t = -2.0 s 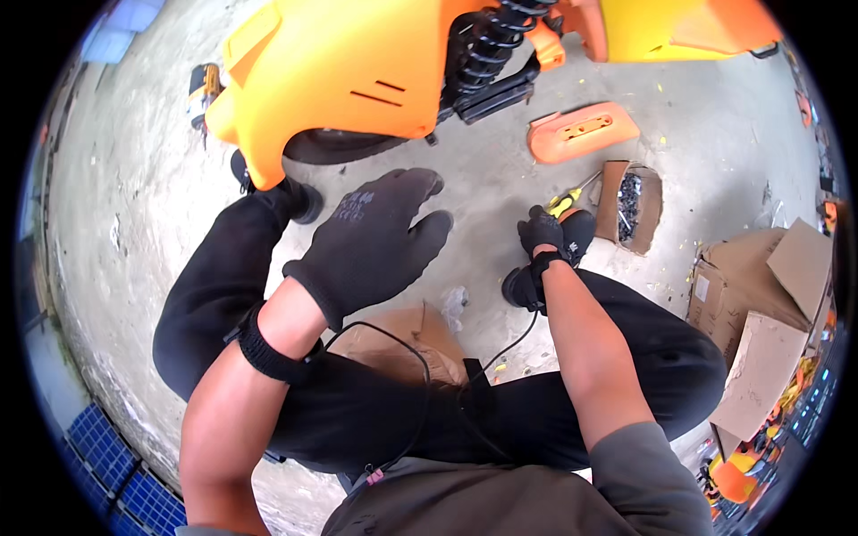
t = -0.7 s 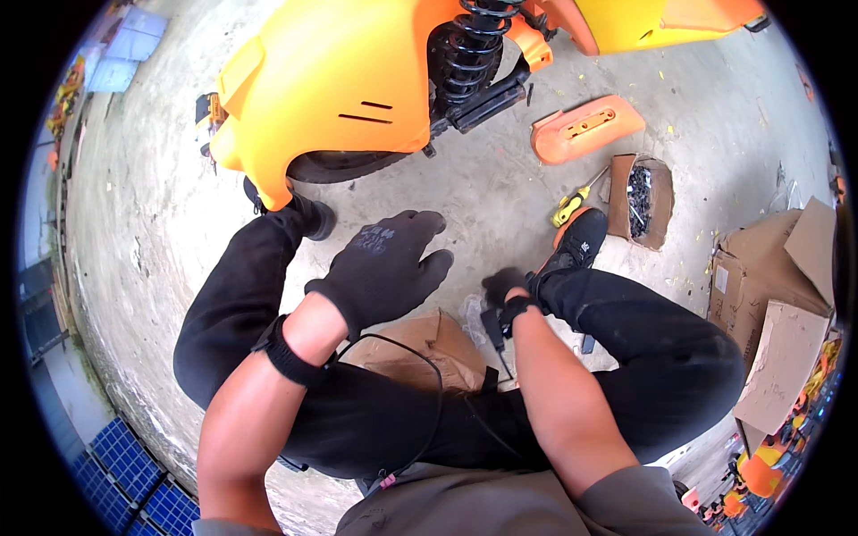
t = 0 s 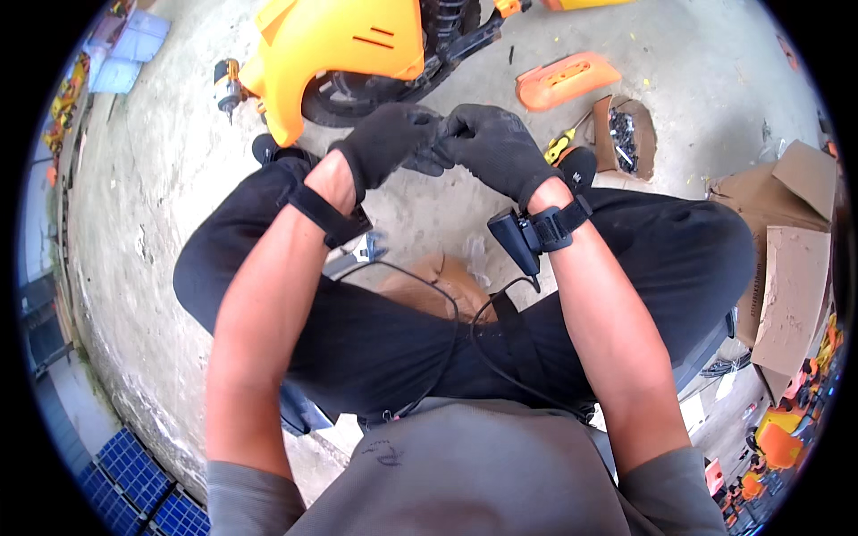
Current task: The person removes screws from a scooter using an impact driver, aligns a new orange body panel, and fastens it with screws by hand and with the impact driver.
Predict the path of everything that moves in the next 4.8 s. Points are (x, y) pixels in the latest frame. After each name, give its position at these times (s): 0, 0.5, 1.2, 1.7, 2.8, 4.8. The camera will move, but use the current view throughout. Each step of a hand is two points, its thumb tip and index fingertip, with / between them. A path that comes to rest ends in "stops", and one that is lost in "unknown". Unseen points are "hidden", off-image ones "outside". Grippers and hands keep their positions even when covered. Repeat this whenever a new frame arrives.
yellow DeWalt impact driver: (232, 86) (232, 86) (232, 86) (232, 86) (208, 87) (585, 199)
left hand: (439, 133)/(450, 131) (455, 123)/(476, 127) (302, 54)/(329, 53) (207, 75)/(205, 104) (225, 85)/(228, 98) (453, 62)/(471, 67)
right hand: (448, 146)/(453, 139) (474, 130)/(474, 124) (484, 124)/(479, 122) (484, 153)/(487, 151) (475, 169)/(479, 161) (573, 196)/(566, 168)

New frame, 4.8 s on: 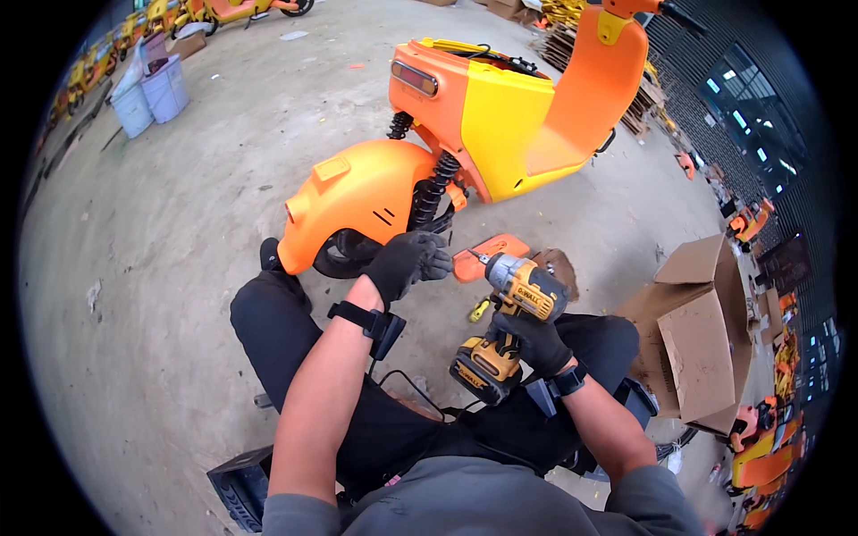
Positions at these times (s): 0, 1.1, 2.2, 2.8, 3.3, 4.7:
yellow DeWalt impact driver: (509, 319) (497, 313) (493, 318) (492, 318) (491, 317) (477, 263)
small dark screw: hidden hidden (445, 263) (445, 264) (446, 262) (454, 209)
left hand: (437, 240)/(444, 245) (438, 250)/(442, 253) (440, 249)/(445, 261) (442, 251)/(444, 264) (442, 248)/(447, 261) (457, 223)/(458, 222)
right hand: (502, 319)/(497, 305) (488, 318)/(483, 304) (485, 324)/(480, 310) (486, 323)/(479, 308) (483, 322)/(478, 309) (469, 260)/(462, 258)

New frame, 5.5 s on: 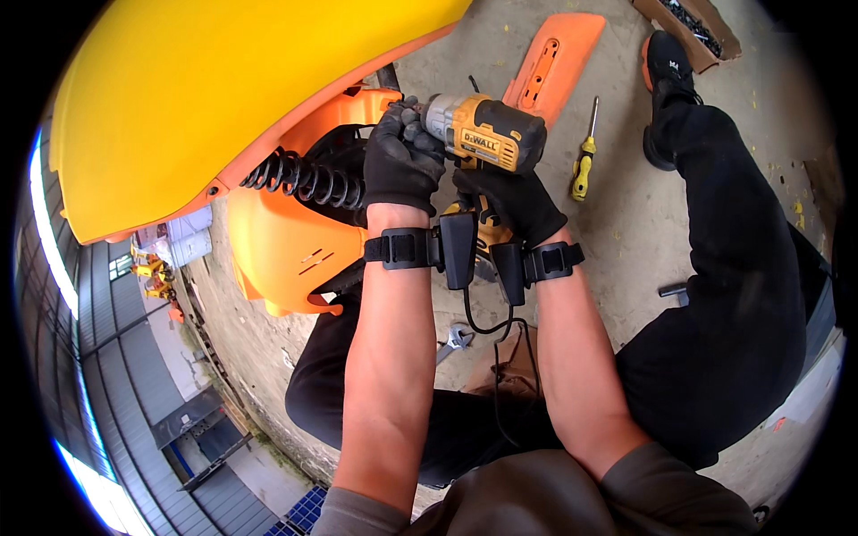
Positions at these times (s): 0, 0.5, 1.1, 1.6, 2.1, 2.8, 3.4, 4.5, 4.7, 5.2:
yellow DeWalt impact driver: (483, 161) (482, 157) (477, 160) (470, 170) (466, 180) stops
left hand: (398, 105)/(407, 101) (398, 108)/(407, 102) (401, 117)/(413, 114) (425, 176)/(419, 147) (430, 278)/(412, 253) (404, 266)/(410, 250) (399, 266)/(405, 251) (398, 262)/(405, 247) (398, 261)/(405, 248) (404, 148)/(346, 111)
right hand: (459, 177)/(461, 165) (456, 179)/(458, 159) (451, 178)/(450, 164) (449, 173)/(439, 165) (448, 165)/(434, 164) (446, 171)/(434, 171) (442, 174)/(427, 169) stops

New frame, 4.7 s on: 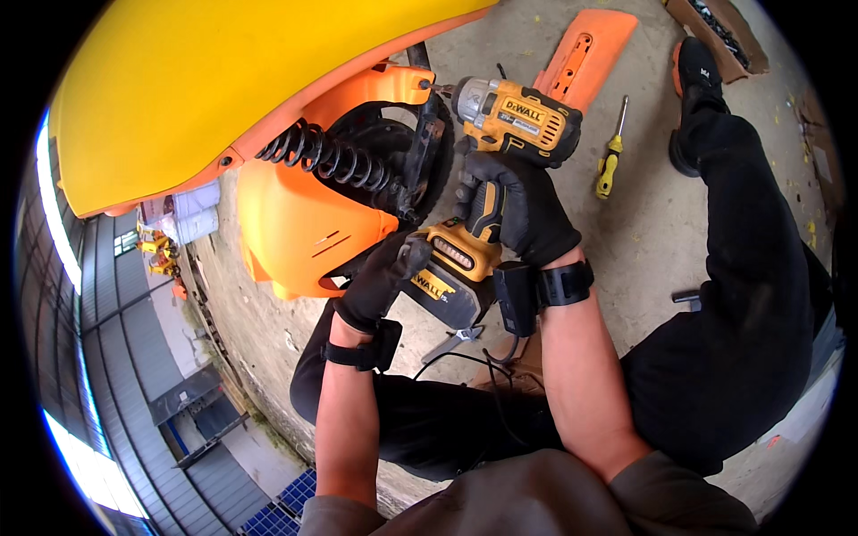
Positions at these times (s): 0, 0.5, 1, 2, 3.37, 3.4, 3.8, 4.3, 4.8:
yellow DeWalt impact driver: (496, 174) (496, 170) (492, 167) (494, 166) (493, 163) (493, 163) (518, 163) (519, 197) (512, 301)
left hand: (421, 251)/(427, 237) (435, 132)/(374, 89) (432, 132)/(372, 87) (436, 129)/(380, 83) (433, 129)/(379, 82) (433, 129)/(379, 82) (456, 178)/(439, 145) (392, 251)/(401, 241) (385, 217)/(387, 211)
right hand: (478, 163)/(462, 155) (475, 165)/(465, 162) (468, 169)/(460, 168) (469, 165)/(466, 162) (469, 168)/(469, 154) (469, 168)/(470, 154) (493, 172)/(488, 169) (484, 199)/(484, 172) (487, 329)/(491, 295)

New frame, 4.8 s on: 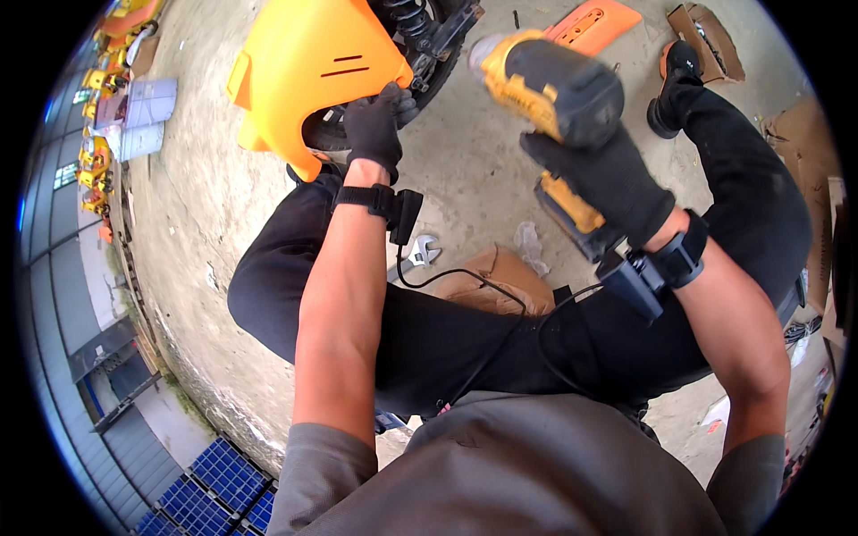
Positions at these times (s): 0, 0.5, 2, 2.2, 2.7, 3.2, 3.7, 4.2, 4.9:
yellow DeWalt impact driver: (560, 121) (529, 160) (518, 187) (518, 189) (517, 195) (508, 206) (491, 179) (483, 145) (470, 159)
small dark screw: hidden hidden (412, 128) (413, 128) (413, 131) (420, 137) (417, 119) (392, 88) hidden
left hand: (393, 83)/(394, 81) (388, 85)/(390, 85) (377, 127)/(413, 105) (379, 127)/(416, 108) (379, 125)/(417, 118) (391, 128)/(415, 120) (395, 109)/(422, 107) (370, 82)/(392, 82) (391, 92)/(406, 90)
right hand: (530, 146)/(534, 120) (509, 196)/(512, 155) (511, 220)/(499, 169) (510, 222)/(501, 170) (515, 218)/(492, 164) (512, 216)/(496, 175) (497, 207)/(476, 156) (462, 159)/(459, 138) (454, 161)/(448, 152)

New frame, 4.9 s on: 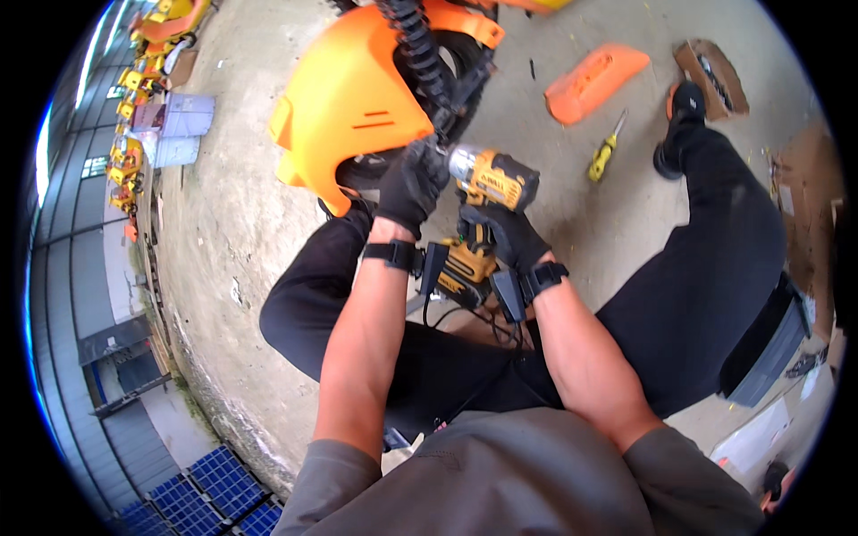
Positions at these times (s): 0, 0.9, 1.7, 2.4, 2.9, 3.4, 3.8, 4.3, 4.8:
yellow DeWalt impact driver: (483, 208) (472, 204) (470, 205) stops
left hand: (415, 143)/(428, 141) (420, 135)/(430, 133) (401, 138)/(402, 134) (390, 134)/(396, 132) (392, 134)/(402, 132) stops
right hand: (468, 209)/(464, 200) (449, 210)/(449, 201) (448, 211)/(447, 201) (445, 210)/(439, 209) (442, 204)/(434, 210) (440, 209)/(430, 217) stops

